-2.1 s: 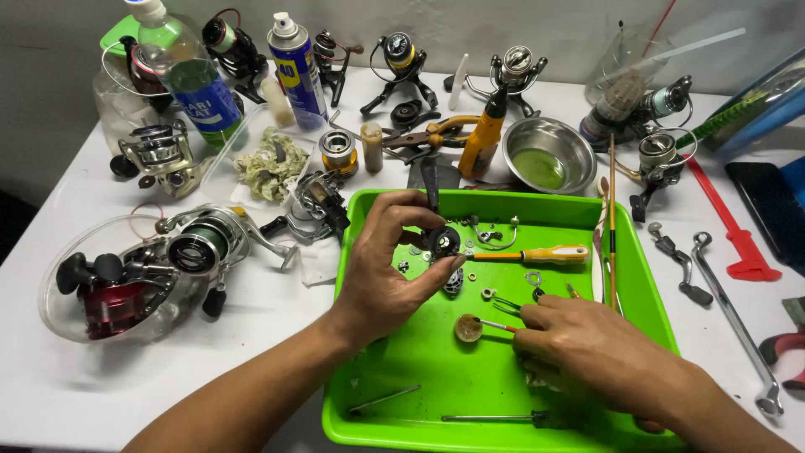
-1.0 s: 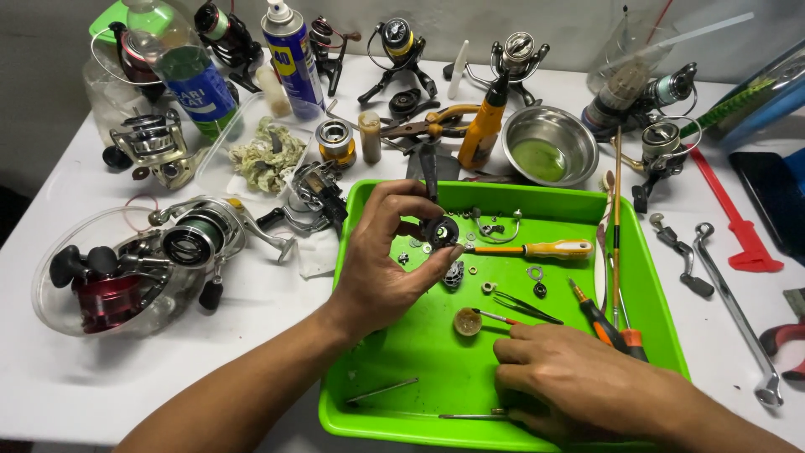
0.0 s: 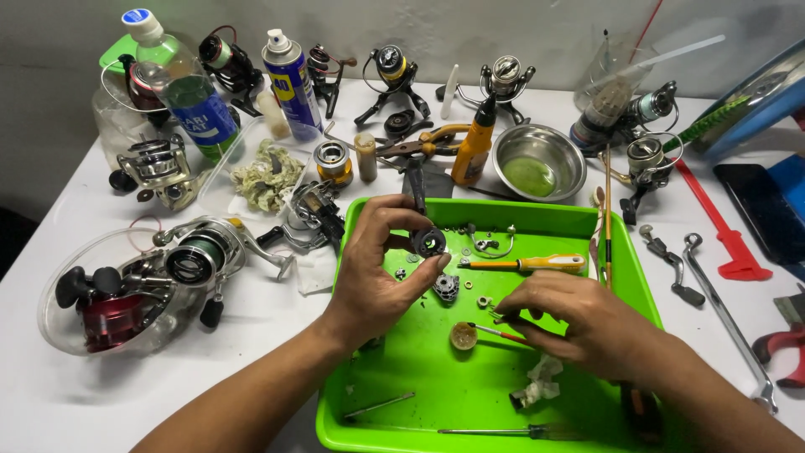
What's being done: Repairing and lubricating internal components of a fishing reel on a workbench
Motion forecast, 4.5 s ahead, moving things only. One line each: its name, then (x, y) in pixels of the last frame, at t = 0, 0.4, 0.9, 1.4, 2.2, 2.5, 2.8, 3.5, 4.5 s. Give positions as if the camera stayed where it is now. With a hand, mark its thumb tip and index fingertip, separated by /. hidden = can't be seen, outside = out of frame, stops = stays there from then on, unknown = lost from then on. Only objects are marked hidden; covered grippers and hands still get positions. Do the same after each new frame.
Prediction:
dark gray reel body: (426, 235) (421, 229) (423, 222) (424, 220) (431, 228) (426, 271) (416, 326) (412, 349) (403, 348)
small brass pinion gear: (501, 317) (552, 177) (550, 174) (539, 179) (538, 177) (538, 167) (539, 156) (542, 128) hidden
crumpled white tissue: (542, 380) (542, 380) (542, 380) (542, 380) (542, 380) (542, 380) (542, 380) (542, 380) (549, 353)
left hand: (443, 257)/(425, 226) (442, 257)/(425, 224) (443, 255)/(421, 221) (443, 255)/(421, 221) (449, 268)/(434, 229) (436, 323)/(430, 284) (419, 368)/(417, 325) (395, 358)/(411, 353) (588, 418)/(580, 406)
right hand: (514, 331)/(501, 311) (558, 187)/(559, 174) (555, 170)/(555, 165) (540, 180)/(546, 167) (541, 174)/(540, 167) (536, 194)/(534, 182) (533, 190)/(536, 179) (542, 136)/(552, 132) (544, 153)/(552, 146)

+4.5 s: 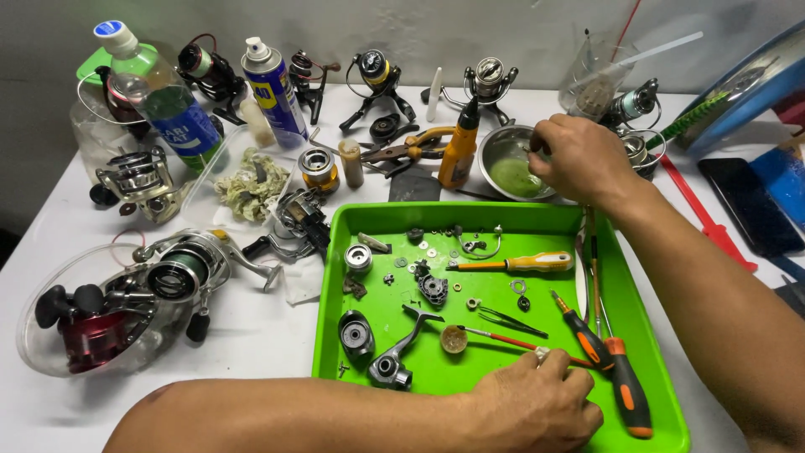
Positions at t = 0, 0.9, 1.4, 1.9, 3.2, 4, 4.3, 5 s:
small brass pinion gear: hidden hidden (556, 107) (541, 138) (390, 253) (480, 286) (477, 309) (478, 320)
thin metal reel shaft: (372, 414) (372, 414) (372, 414) (372, 414) (348, 424) (521, 312) (546, 291) (540, 293)
crumpled white tissue: (542, 357) (545, 414) stops
left hand: (583, 421)/(575, 409) (571, 272)/(575, 251) (495, 176)/(494, 165) (488, 179)/(490, 162) (389, 270)/(391, 267) (477, 301)/(479, 303) (475, 323)/(471, 320) (481, 333)/(475, 325)
right hand: (532, 155)/(539, 148) (548, 132)/(551, 127) (553, 113)/(560, 107) (541, 144)/(543, 141) (373, 411)/(382, 418) (520, 324)/(524, 313) (544, 299)/(542, 283) (553, 292)/(543, 286)

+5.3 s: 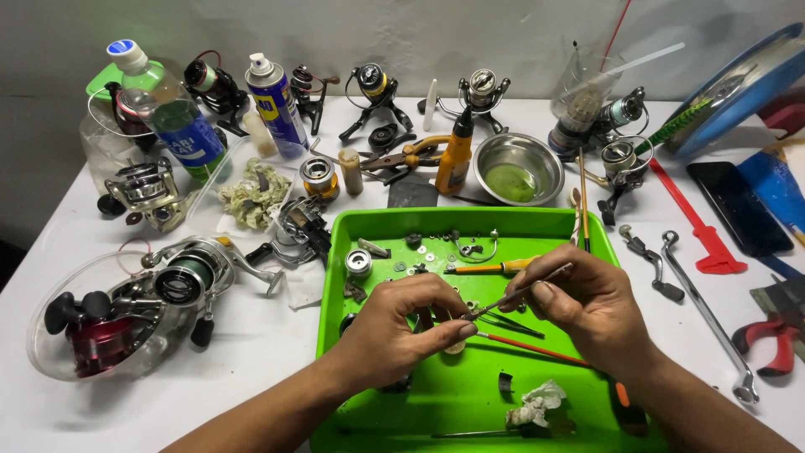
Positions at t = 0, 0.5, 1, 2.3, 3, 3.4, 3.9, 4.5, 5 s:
small brass pinion gear: (469, 316) (464, 315) (471, 324) (471, 338) (475, 338) (467, 346) (471, 338) (472, 349) (478, 352)
thin metal reel shaft: (523, 291) (507, 301) (486, 314) (502, 308) (495, 316) (493, 318) (500, 309) (481, 333) (489, 328)
left hand: (474, 327)/(466, 322) (471, 326)/(457, 322) (470, 329)/(464, 342) (480, 351)/(460, 350) (475, 346)/(480, 358) (481, 363)/(463, 351) (472, 344)/(477, 358) (486, 376)/(456, 360) (483, 368)/(481, 367)
right hand: (533, 288)/(527, 287) (515, 290)/(519, 312) (490, 307)/(492, 316) (526, 277)/(523, 294) (506, 297)/(507, 309) (505, 289)/(514, 310) (521, 286)/(517, 300) (481, 320)/(490, 330) (497, 309)/(501, 321)

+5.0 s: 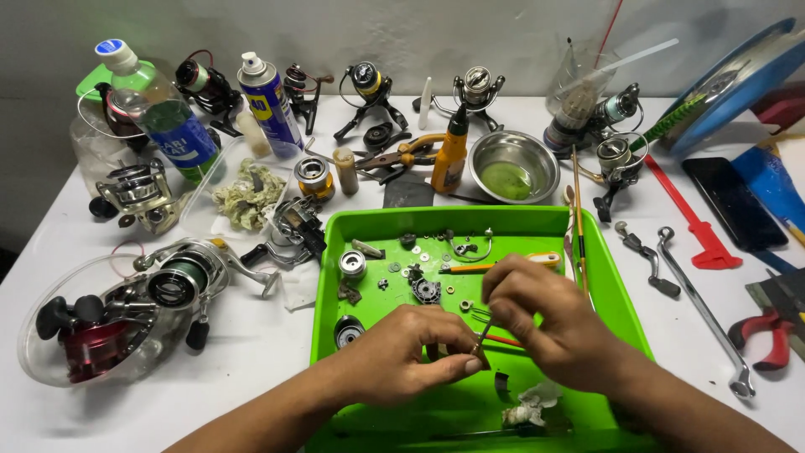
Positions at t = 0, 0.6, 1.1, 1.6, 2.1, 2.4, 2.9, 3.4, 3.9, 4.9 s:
thin metal reel shaft: (487, 327) hidden hidden (513, 325) (510, 329) (509, 329) (503, 333) (486, 338) (471, 358) (483, 321)
left hand: (481, 367)/(479, 366) (481, 368)/(473, 367) (482, 375)/(457, 365) (481, 371)/(485, 365) (478, 368)/(493, 366) (479, 369)/(497, 377) (476, 365)/(500, 387) (473, 361)/(496, 383) (474, 362)/(491, 380) (474, 361)/(461, 353)
right hand: (494, 308)/(498, 319) (478, 331)/(483, 332) (487, 325)/(495, 334) (547, 302)/(535, 314) (552, 303)/(533, 312) (549, 304)/(529, 311) (540, 310)/(513, 315) (517, 314)/(501, 316) (499, 320)/(492, 325) (514, 302)/(508, 312)

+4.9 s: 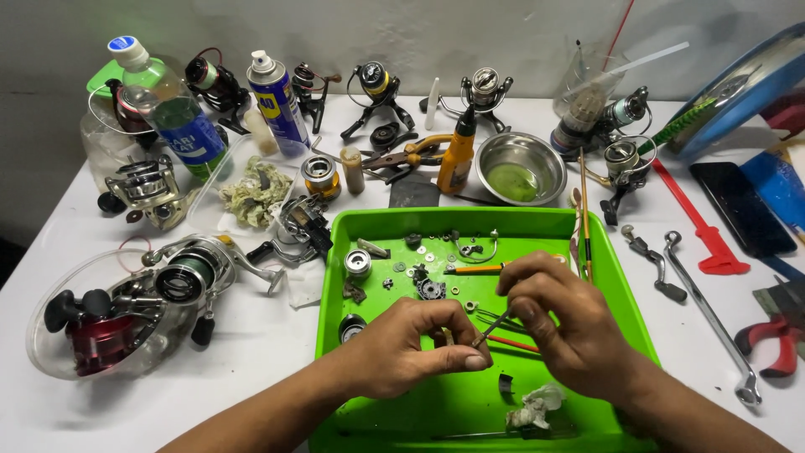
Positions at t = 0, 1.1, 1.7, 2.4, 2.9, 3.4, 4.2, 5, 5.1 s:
small brass pinion gear: (475, 344) (474, 337) (482, 348) (484, 345) hidden hidden hidden (482, 320) (480, 320)
thin metal reel shaft: (498, 322) (525, 308) (518, 366) (501, 373) stops
crumpled white tissue: (537, 406) (537, 406) (537, 406) (534, 393) (468, 340) (472, 332) (488, 324) (474, 302) (469, 302)
left hand: (481, 362)/(467, 354) (481, 359)/(470, 344) (486, 371)/(486, 354) (483, 365)/(490, 346) (482, 365)/(467, 319) (482, 360)/(479, 291) (484, 344)/(478, 337) (474, 331)/(476, 316) (475, 331)/(477, 318)
right hand: (522, 304)/(515, 313) (569, 279)/(557, 298) (563, 376)/(548, 357) (567, 410)/(568, 397) (502, 362)/(482, 337) (494, 350)/(492, 338) (505, 341)/(496, 336) (494, 346)/(498, 315) (497, 341)/(493, 311)

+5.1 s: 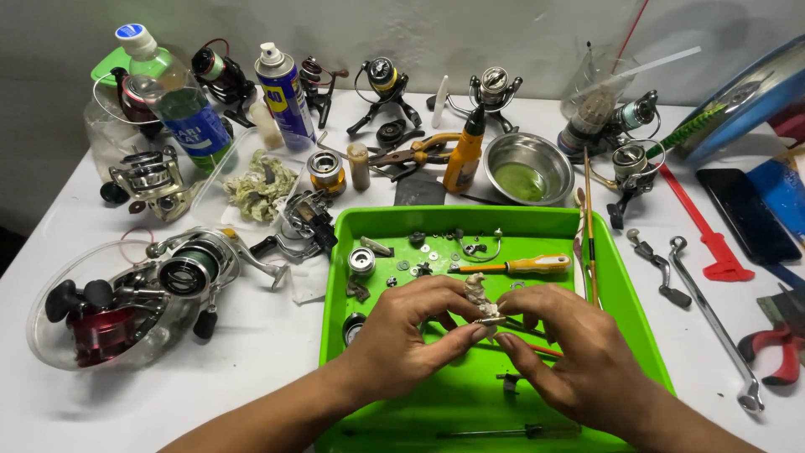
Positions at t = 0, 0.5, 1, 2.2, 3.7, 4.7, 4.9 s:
crumpled white tissue: (482, 302) (477, 291) (477, 302) (477, 314) (467, 318) (468, 327) (470, 317)
left hand: (483, 332)/(486, 318) (459, 315)/(454, 277) (468, 329)/(485, 275) (477, 332)/(477, 314) (476, 333)/(469, 311) (478, 340)/(471, 323) (475, 329)/(466, 313)
right hand: (504, 342)/(501, 312) (496, 319)/(493, 308) (489, 324)/(484, 315) (487, 326)/(499, 327) (485, 343)/(487, 329) (490, 332)/(487, 328) (497, 322)/(493, 321)

